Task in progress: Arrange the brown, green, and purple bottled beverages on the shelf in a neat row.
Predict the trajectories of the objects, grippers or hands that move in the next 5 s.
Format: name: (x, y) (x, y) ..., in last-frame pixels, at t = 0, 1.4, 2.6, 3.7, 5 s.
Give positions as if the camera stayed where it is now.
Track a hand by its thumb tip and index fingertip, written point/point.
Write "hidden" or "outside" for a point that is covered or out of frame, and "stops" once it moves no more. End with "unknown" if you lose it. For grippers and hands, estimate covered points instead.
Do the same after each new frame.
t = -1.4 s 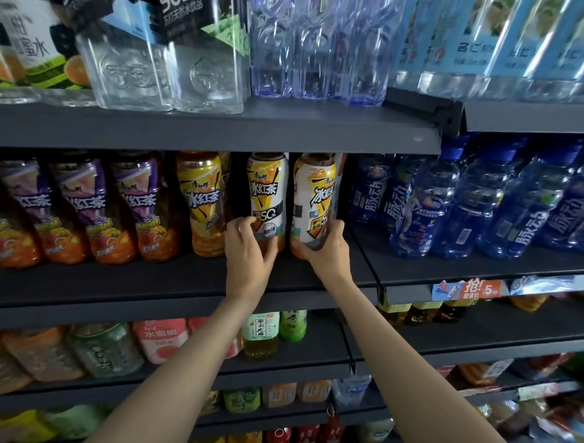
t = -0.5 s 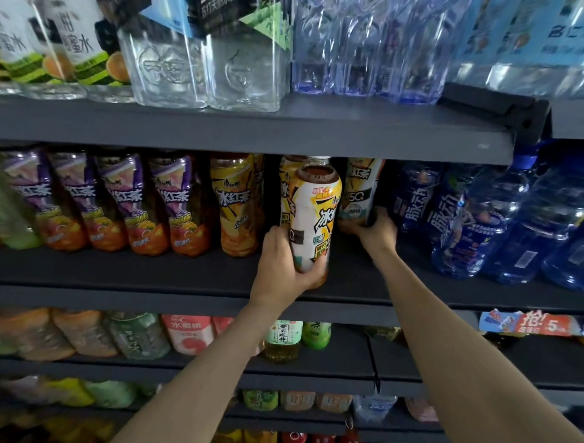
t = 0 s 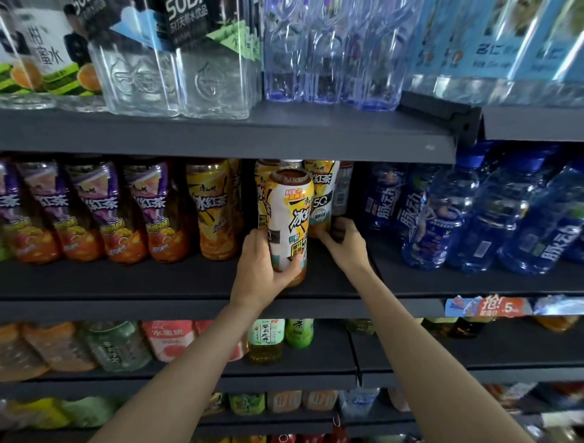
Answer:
white and yellow iced tea bottle: (288, 224) (246, 222) (273, 213) (308, 212) (291, 209)
white and yellow iced tea bottle: (343, 188) (343, 195) (346, 208) stops
left hand: (299, 251)/(273, 238) (255, 252)/(232, 245) (278, 243)/(256, 225) (285, 213)/(263, 199) (289, 241)/(274, 218)
right hand: (319, 232)/(334, 219) (327, 218)/(350, 211) (332, 239)/(353, 216) (292, 248)/(321, 230) (332, 240)/(357, 230)

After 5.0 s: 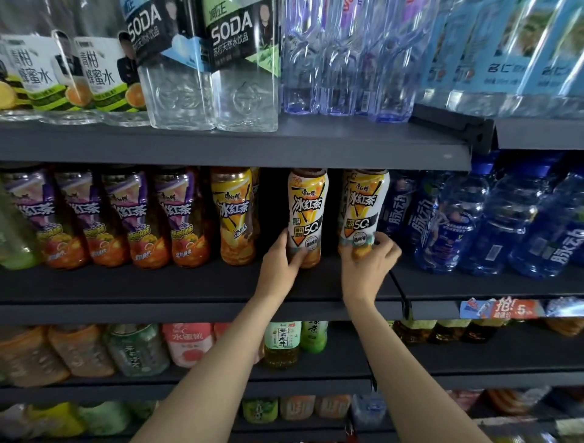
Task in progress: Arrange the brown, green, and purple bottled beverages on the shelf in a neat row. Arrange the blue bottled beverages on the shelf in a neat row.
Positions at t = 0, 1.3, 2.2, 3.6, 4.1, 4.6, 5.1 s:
blue bottle with peach label: (454, 219) (454, 219) (454, 219) (454, 219) (456, 214) (412, 208) (396, 205)
blue bottle with lime label: hidden hidden hidden hidden hidden (452, 192) (431, 197)
left hand: (307, 246)/(291, 224) (307, 252)/(289, 230) (332, 255)/(327, 237) (363, 251)/(342, 236) (432, 251)/(411, 226) (402, 249)/(390, 228) (410, 242)/(385, 229)
right hand: (348, 245)/(372, 235) (334, 251)/(365, 236) (376, 248)/(398, 224) (372, 254)/(370, 224) (449, 249)/(473, 219) (421, 245)/(432, 218) (416, 231)/(444, 215)

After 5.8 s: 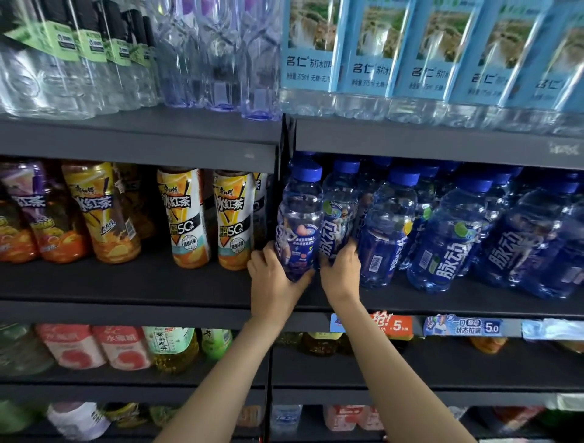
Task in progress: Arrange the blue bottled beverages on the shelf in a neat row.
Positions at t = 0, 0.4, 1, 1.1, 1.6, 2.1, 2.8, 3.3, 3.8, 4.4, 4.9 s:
blue bottle with lemon label: (387, 228) (387, 228) (387, 228) (387, 228) (387, 228) (345, 219) (337, 216) stops
blue bottle with lime label: (451, 235) (451, 235) (451, 235) (451, 235) (451, 235) (451, 235) (451, 235) (451, 235) (448, 230) (383, 224) (377, 216)
left hand: (311, 270)/(273, 243) (314, 268)/(273, 250) (307, 262)/(265, 244) (306, 262)/(266, 245) (309, 263)/(264, 244) (312, 265)/(274, 246) (305, 262)/(266, 241) (306, 260)/(266, 238) (353, 260)/(312, 243) (346, 259)/(309, 245) (346, 259)/(308, 244)
right hand: (324, 256)/(346, 240) (327, 252)/(348, 230) (330, 252)/(327, 218) (322, 254)/(329, 220) (353, 250)/(350, 223) (327, 249)/(369, 222) (316, 262)/(351, 245) (332, 253)/(356, 242) (419, 252)/(466, 231) (364, 259)/(401, 228) (355, 248)/(395, 231)

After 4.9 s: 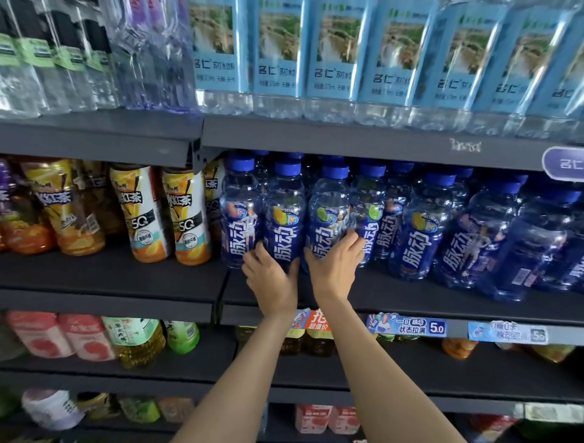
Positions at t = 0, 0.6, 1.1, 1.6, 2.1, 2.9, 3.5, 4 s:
blue bottle with lime label: (328, 216) (328, 215) (325, 220) (325, 220) (327, 217) (333, 218) (339, 220) (360, 205)
blue bottle with lime label: (368, 212) (368, 212) (367, 215) (381, 225) (387, 223) (384, 224) (369, 222) (338, 236)
left hand: (295, 257)/(259, 241) (295, 258)/(259, 241) (297, 255)/(261, 241) (296, 257)/(260, 244) (330, 256)/(300, 235) (331, 255)/(299, 242) (331, 256)/(299, 248) (356, 256)/(314, 227)
right hand: (306, 246)/(346, 230) (304, 245)/(345, 234) (355, 224)/(388, 219) (364, 249)/(395, 245) (374, 250)/(403, 237) (373, 248)/(401, 235) (344, 270)/(374, 253) (343, 286)/(341, 260)

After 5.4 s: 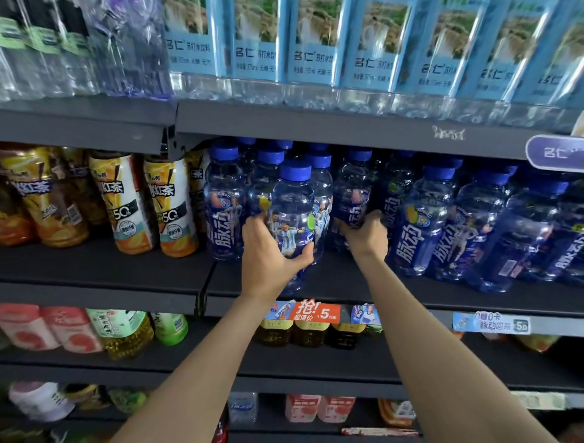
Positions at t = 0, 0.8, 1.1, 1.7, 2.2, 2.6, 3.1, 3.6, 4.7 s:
blue bottle with lemon label: (263, 192) (263, 192) (263, 192) (263, 192) (263, 192) (263, 192) (263, 192) (270, 206) (267, 203)
blue bottle with lime label: (319, 196) (319, 196) (319, 196) (319, 196) (319, 196) (321, 213) (322, 209) (320, 215) (233, 222)
blue bottle with lime label: (292, 224) (297, 224) (332, 228) (357, 216) (358, 213) (359, 216) (361, 215) (364, 211) (362, 217)
blue bottle with peach label: (351, 199) (364, 201) (364, 201) hidden hidden hidden hidden hidden (306, 189)
blue bottle with lemon label: (422, 221) (428, 212) (409, 219) (400, 218) stops
left hand: (308, 241)/(270, 217) (318, 244)/(278, 222) (353, 249)/(313, 217) (361, 251)/(333, 231) (360, 247)/(339, 239) (314, 250)/(283, 229) (328, 245)/(291, 239) (283, 240)/(250, 233) (255, 228)/(222, 205)
right hand: (336, 221)/(365, 222) (405, 211)/(447, 197) (392, 221)/(436, 200) (383, 222)/(423, 194) (393, 225)/(432, 200) (346, 252)/(378, 246) (343, 252)/(375, 250) (335, 236)/(359, 226) (292, 218)/(317, 211)

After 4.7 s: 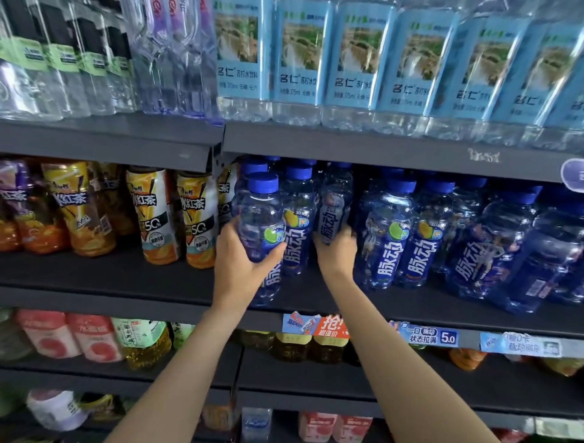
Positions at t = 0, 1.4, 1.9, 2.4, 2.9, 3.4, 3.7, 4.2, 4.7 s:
blue bottle with lemon label: (297, 219) (297, 219) (297, 219) (297, 219) (297, 219) (294, 215) (260, 233) (234, 232) (233, 230)
blue bottle with lime label: (262, 236) (324, 243) (340, 230) stops
left hand: (285, 242)/(251, 219) (345, 249)/(309, 223) (348, 267)/(317, 243) (344, 274)/(321, 256) (305, 263)/(300, 247) (266, 253)/(247, 240) (272, 257)/(244, 232) (249, 251)/(222, 233) (248, 251)/(222, 232)
right hand: (316, 232)/(339, 226) (383, 237)/(401, 214) (363, 276)/(392, 265) (361, 273)/(393, 266) (355, 259)/(366, 243) (274, 247)/(308, 238) (258, 276)/(269, 248) (283, 227)/(314, 217) (288, 238)/(315, 233)

